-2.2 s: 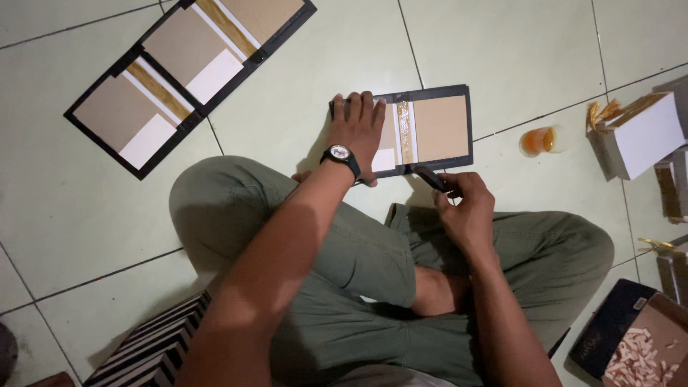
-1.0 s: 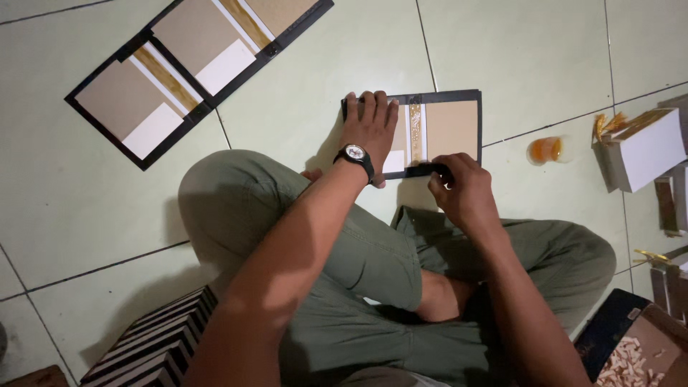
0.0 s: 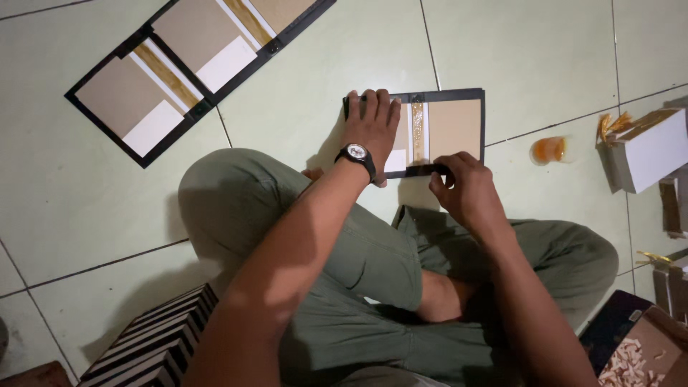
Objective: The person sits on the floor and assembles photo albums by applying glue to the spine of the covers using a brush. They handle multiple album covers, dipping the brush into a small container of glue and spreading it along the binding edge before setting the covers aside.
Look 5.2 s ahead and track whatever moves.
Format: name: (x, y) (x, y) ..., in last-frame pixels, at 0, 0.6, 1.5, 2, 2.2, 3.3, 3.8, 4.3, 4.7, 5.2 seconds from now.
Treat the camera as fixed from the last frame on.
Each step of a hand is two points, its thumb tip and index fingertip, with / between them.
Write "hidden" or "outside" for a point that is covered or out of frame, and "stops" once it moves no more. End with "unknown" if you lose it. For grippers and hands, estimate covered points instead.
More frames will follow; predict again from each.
black glue brush: (435, 170) (435, 170) (432, 140) (430, 128) (430, 130) (435, 156) (435, 121) (434, 111) (433, 103) (434, 146)
left hand: (375, 157)/(398, 102) (379, 181)/(396, 103) (380, 140)/(399, 101) (378, 144)/(397, 102) (378, 144)/(398, 102) (377, 147)/(398, 101) (377, 143)/(397, 102) stops
right hand: (434, 175)/(436, 165) (432, 175)/(434, 165) (432, 146)/(434, 135) (430, 131)/(430, 121) (430, 136)/(430, 126) (433, 162)/(435, 151) (431, 125)/(433, 115) (436, 116)/(439, 106) (432, 109)/(434, 99) (432, 153)/(437, 141)

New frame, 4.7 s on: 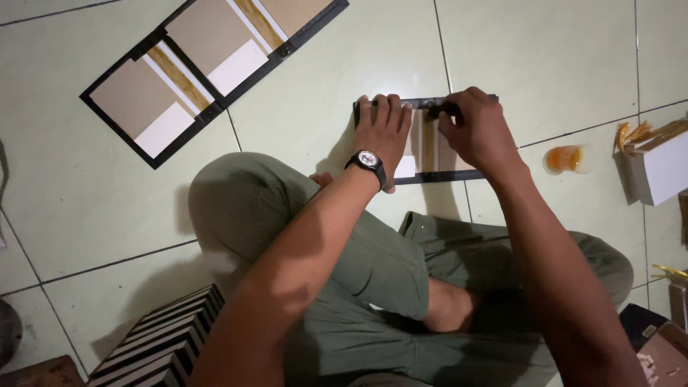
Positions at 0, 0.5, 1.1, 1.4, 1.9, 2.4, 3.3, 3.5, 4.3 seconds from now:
black glue brush: (444, 110) (445, 153) (441, 153) (443, 146) (444, 121) (539, 113) (514, 145) (510, 145) (525, 161)
black-edged cardboard album cover: (429, 141) (429, 141) (429, 141) (429, 141) (429, 141) (429, 141) (435, 139) (434, 138) outside
left hand: (388, 148)/(410, 108) (388, 148)/(409, 107) (389, 148)/(408, 109) (388, 149)/(409, 108) (393, 158)/(408, 107) (386, 188)/(404, 103) (387, 188)/(418, 104) (386, 184)/(419, 95) outside
right hand: (443, 116)/(445, 105) (442, 160)/(447, 148) (432, 160)/(437, 147) (435, 151)/(440, 139) (442, 125)/(445, 115) (544, 122)/(556, 108) (515, 159)/(531, 146) (508, 158)/(524, 146) (539, 173)/(539, 156)

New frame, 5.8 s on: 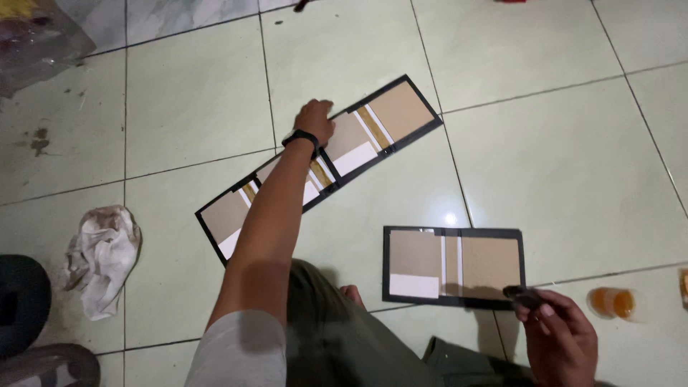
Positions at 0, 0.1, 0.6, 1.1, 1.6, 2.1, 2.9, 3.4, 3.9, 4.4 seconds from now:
black glue brush: (523, 297) (529, 297) (674, 323) (650, 309) outside (667, 318) outside outside outside outside
left hand: (332, 121)/(331, 104) (334, 119)/(335, 99) (404, 281)/(401, 221) (411, 275)/(399, 222) (419, 277)/(414, 225) (421, 280)/(416, 225) (417, 282)/(417, 226) stops
right hand: (544, 310)/(540, 294) (546, 310)/(544, 293) outside (654, 304)/(658, 301) outside (680, 328)/(686, 319) outside outside (676, 347)/outside outside

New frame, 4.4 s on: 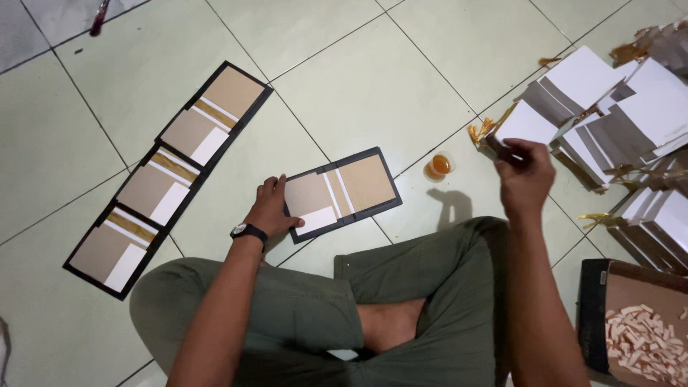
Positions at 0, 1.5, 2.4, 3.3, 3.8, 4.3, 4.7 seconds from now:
black glue brush: (502, 149) (333, 177) (337, 180) (339, 183) (347, 194) (345, 193) (349, 203)
left hand: (303, 224)/(282, 177) (295, 214)/(298, 169) (300, 215)/(302, 175) (300, 215)/(303, 174) (299, 215)/(302, 174) (299, 216)/(301, 176) (302, 220)/(303, 180)
right hand: (496, 161)/(513, 142) (333, 179)/(332, 174) (335, 185)/(336, 178) (338, 190)/(341, 183) (345, 200)/(350, 194) (344, 199)/(350, 193) (351, 212)/(354, 205)

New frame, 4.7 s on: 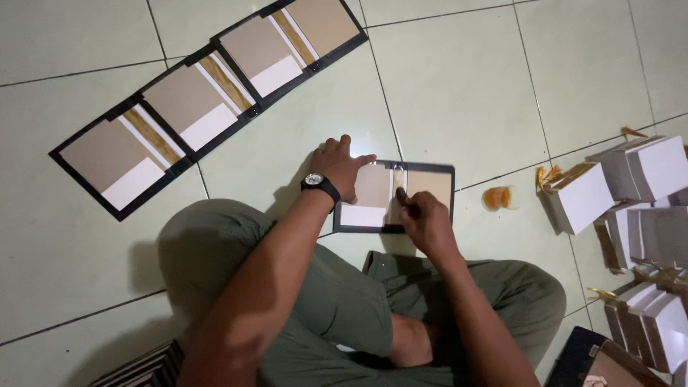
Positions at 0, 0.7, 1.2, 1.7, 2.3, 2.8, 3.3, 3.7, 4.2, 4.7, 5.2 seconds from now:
black glue brush: (406, 201) (405, 204) (405, 231) (530, 201) (517, 201) (561, 206) (572, 206) (521, 208) (546, 215) (575, 219) outside
right hand: (405, 212)/(410, 205) (402, 210)/(408, 204) (400, 240)/(405, 232) (541, 207)/(548, 197) (525, 195)/(526, 196) (582, 210)/(580, 209) (587, 212)/(589, 209) (526, 217)/(534, 212) (532, 222)/(549, 215) (562, 223)/(583, 218) (679, 221)/outside

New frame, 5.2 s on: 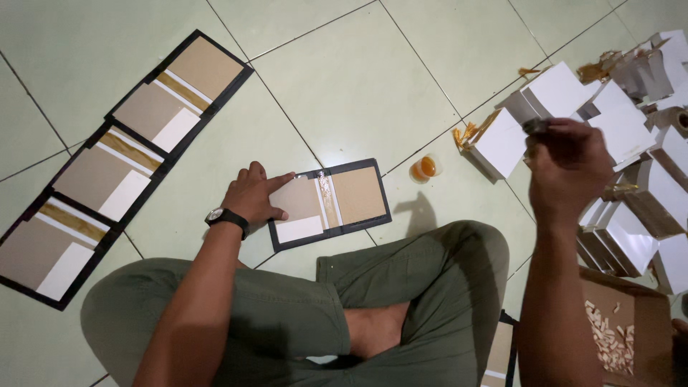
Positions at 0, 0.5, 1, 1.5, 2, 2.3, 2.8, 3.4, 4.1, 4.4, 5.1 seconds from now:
black glue brush: (539, 128) (520, 137) (462, 170) (455, 170) (498, 148) (511, 136) (339, 203) (336, 204) (339, 212) (341, 217) (341, 208)
right hand: (535, 139)/(553, 126) (515, 143)/(528, 132) (455, 179)/(465, 168) (457, 178)/(465, 164) (506, 152)/(511, 146) (510, 149)/(527, 135) (342, 209)/(343, 202) (336, 211)/(337, 205) (331, 219)/(338, 212) (332, 223)/(339, 219) (342, 212)/(342, 205)

